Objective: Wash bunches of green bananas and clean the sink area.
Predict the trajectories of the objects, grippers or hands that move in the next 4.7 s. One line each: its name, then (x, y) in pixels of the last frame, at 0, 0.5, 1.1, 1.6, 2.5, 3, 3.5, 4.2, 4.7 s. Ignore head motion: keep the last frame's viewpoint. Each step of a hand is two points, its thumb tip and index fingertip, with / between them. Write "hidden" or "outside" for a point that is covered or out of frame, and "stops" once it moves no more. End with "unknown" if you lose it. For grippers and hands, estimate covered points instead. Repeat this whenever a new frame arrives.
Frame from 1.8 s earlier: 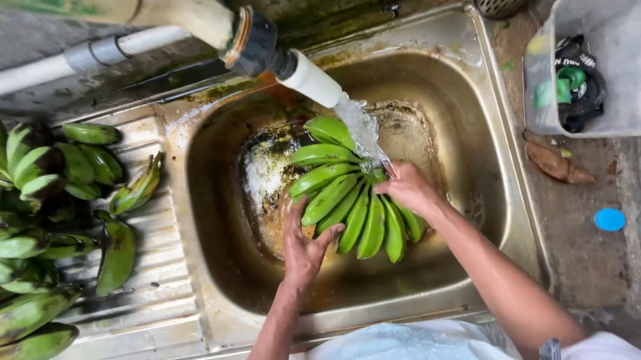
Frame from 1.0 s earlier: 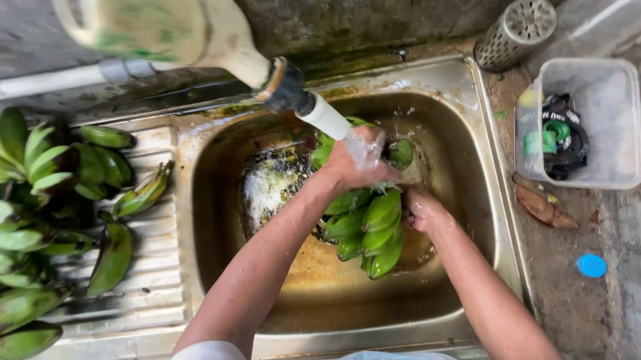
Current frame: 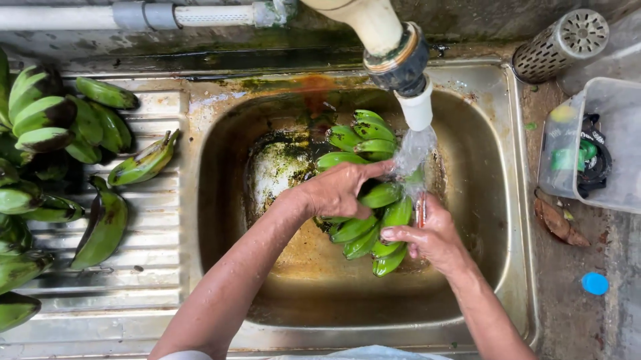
large bunch of bright green bananas: (373, 195) (384, 198) (389, 188) (386, 184) (388, 187) (405, 191) (397, 191) (400, 187) (418, 185)
toothbrush with orange and clear handle: (421, 208) (440, 205) (475, 197) (469, 202) (459, 210) (460, 205) (414, 195) (439, 253) (434, 241)
left hand: (364, 219)/(393, 161) (399, 172)/(403, 144) (424, 167)/(408, 146) (393, 186)/(389, 173) (385, 188)/(389, 184) (396, 221)/(400, 179) (385, 229)/(402, 178) (393, 227)/(405, 178) (413, 222)/(412, 173)
right hand: (387, 231)/(400, 194) (423, 221)/(423, 188) (502, 235)/(505, 207) (426, 194)/(425, 195) (506, 240)/(492, 234) (495, 248)/(491, 218) (439, 210)/(442, 219) (463, 305)/(456, 280) (450, 290)/(451, 263)

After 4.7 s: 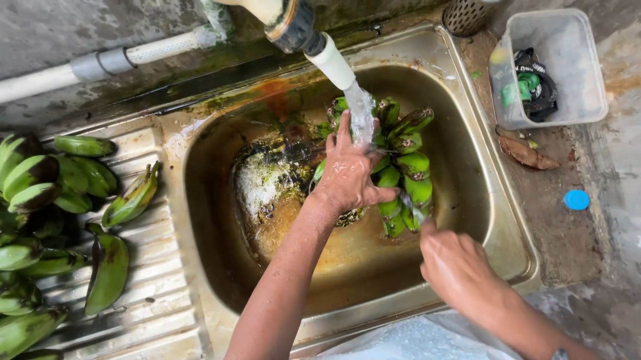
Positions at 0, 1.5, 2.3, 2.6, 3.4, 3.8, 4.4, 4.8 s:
large bunch of bright green bananas: (386, 165) (382, 173) (374, 165) (370, 166) (348, 185) (352, 179) (394, 169) (379, 176)
toothbrush with orange and clear handle: (416, 213) (383, 252) (426, 254) (438, 255) (417, 135) hidden hidden hidden
left hand: (391, 201)/(378, 155) (399, 200)/(388, 138) (375, 218)/(388, 184) (370, 224)/(375, 194) (309, 170)/(349, 166) (328, 172)/(327, 162) (337, 186)/(345, 175) (359, 171)/(361, 163)
right hand: (442, 254)/(436, 229) (380, 254)/(385, 251) (435, 262)/(427, 255) (444, 260)/(438, 253) (351, 158)/(348, 139) (389, 180)/(407, 149) (421, 151)/(422, 99) (405, 157)/(389, 115)

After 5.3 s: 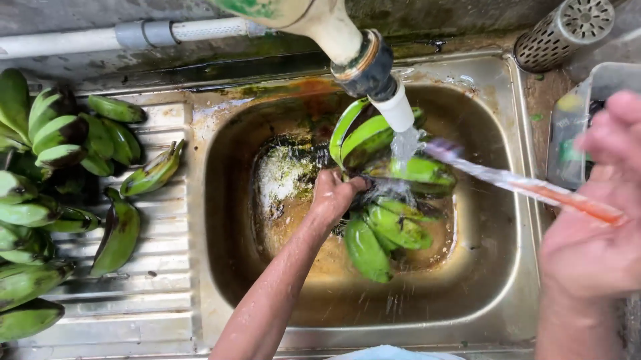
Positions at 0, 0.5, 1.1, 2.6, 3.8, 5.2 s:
large bunch of bright green bananas: (386, 185) (376, 195) (370, 199) (390, 208) (379, 194) (382, 166)
toothbrush with orange and clear handle: (526, 185) (396, 243) (443, 198) (446, 195) (425, 238) (431, 224)
left hand: (362, 185)/(356, 178) (367, 201)/(358, 186) (369, 211)/(368, 209) (389, 225)/(391, 227) (363, 200)/(376, 201) (368, 168)/(399, 184)
right hand: (545, 172)/(512, 156) (414, 287)/(408, 262) (458, 230)/(448, 193) (459, 229)/(457, 201) (448, 256)/(432, 240) (457, 266)/(443, 231)

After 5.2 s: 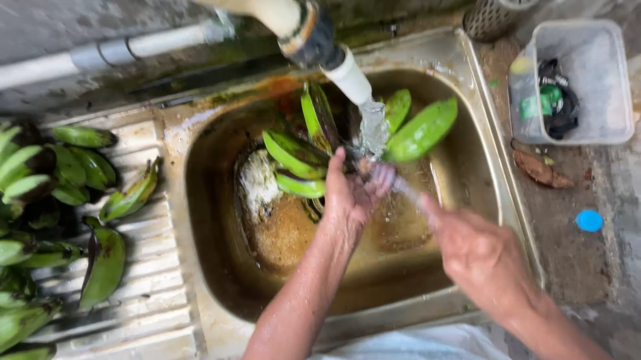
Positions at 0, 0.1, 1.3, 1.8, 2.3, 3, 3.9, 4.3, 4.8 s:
large bunch of bright green bananas: (351, 145) (347, 141) (367, 150) (370, 165) (379, 188) (378, 189) (388, 204) (288, 198) (224, 255)
toothbrush with orange and clear handle: (406, 190) (414, 171) (417, 162) (386, 167) (403, 190) hidden (365, 135) (399, 150) (353, 148)
left hand: (337, 150)/(371, 160) (339, 149)/(369, 160) (347, 167)/(352, 122) (336, 184)/(340, 159) (369, 209)/(367, 182) (368, 223)/(368, 193) (382, 221)/(378, 180) (275, 241)/(234, 191) (202, 313)/(197, 329)
right hand: (437, 226)/(418, 195) (440, 221)/(419, 189) (456, 193)/(436, 159) (422, 182)/(403, 167) (438, 212)/(420, 191) (374, 142)/(377, 153) (399, 147)/(406, 155) (420, 169)/(411, 167) (368, 166)/(366, 163)

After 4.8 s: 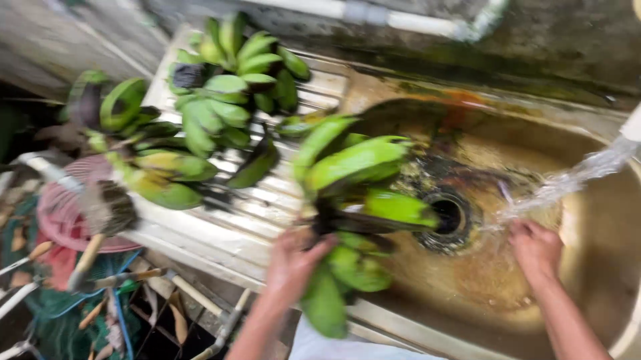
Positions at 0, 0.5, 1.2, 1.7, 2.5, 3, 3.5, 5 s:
large bunch of bright green bananas: (351, 215) (252, 208) (261, 211) (257, 214) (269, 210) (264, 214) stops
toothbrush with orange and clear handle: (509, 200) (485, 174) (513, 215) (457, 180) (401, 230) (453, 240) (524, 209) (436, 200)
left hand: (334, 242)/(320, 252) (245, 235)/(209, 197) (251, 247)/(219, 201) (199, 273)/(187, 245) (232, 257)/(205, 231) (176, 334)/(165, 321) (350, 284)/(343, 262) (350, 292)/(345, 275)
right hand: (515, 224)/(512, 221) (502, 189)/(494, 187) (508, 248)/(502, 251) (471, 211)/(465, 201) (408, 253)/(405, 239) (451, 265)/(446, 261) (513, 238)/(509, 231) (451, 217)/(441, 192)

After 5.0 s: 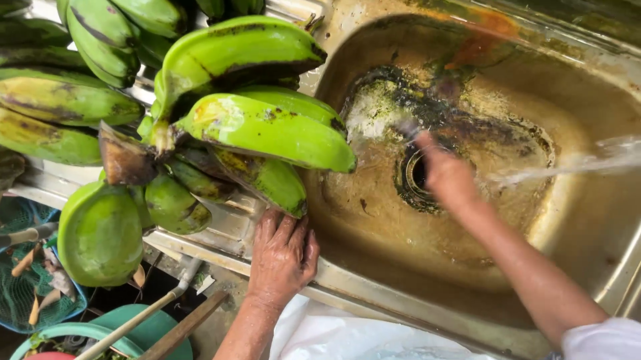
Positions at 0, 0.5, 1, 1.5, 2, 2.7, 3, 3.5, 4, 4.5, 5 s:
toothbrush with orange and clear handle: (416, 137) (433, 142) (428, 131) (418, 207) (413, 92) (445, 123) (529, 176) (574, 264) (424, 235) (472, 123) (425, 52)
left hand: (312, 235)/(307, 216) (309, 235)/(305, 217) (306, 234)/(302, 218) (307, 227)/(304, 210) (309, 225)/(306, 208) (312, 225)/(309, 207) (316, 230)/(314, 213) (318, 224)/(318, 211) (313, 221)/(310, 207) (309, 223)/(307, 206) (305, 221)/(302, 205)
right hand: (430, 157)/(421, 129) (447, 170)/(435, 133) (438, 151)/(438, 186) (445, 238)/(423, 214) (424, 123)/(414, 88) (448, 135)/(433, 168) (512, 201)/(514, 199) (561, 275)/(566, 287) (426, 241)/(399, 232) (463, 138)/(454, 94) (423, 80)/(428, 73)

